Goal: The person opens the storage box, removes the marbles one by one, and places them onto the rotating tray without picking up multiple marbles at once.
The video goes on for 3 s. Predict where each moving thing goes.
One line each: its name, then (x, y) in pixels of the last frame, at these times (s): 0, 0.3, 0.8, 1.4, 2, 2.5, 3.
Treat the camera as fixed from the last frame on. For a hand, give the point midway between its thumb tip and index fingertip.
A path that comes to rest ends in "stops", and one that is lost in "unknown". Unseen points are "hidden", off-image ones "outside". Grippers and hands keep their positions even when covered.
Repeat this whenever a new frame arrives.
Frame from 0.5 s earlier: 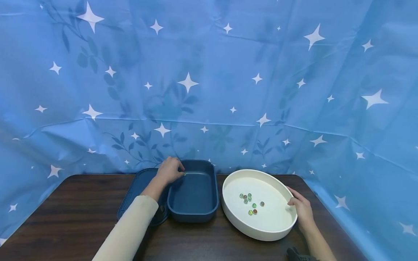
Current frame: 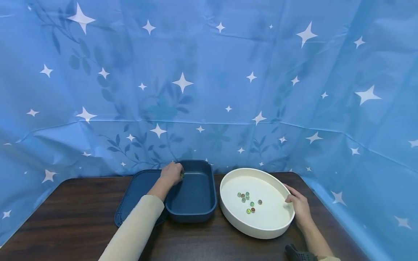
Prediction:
green glass marble: (182, 175) (185, 174) (191, 171) (199, 166) (226, 182) (241, 195) hidden
left hand: (186, 177) (187, 179) (188, 172) (205, 167) (230, 183) (243, 197) unknown

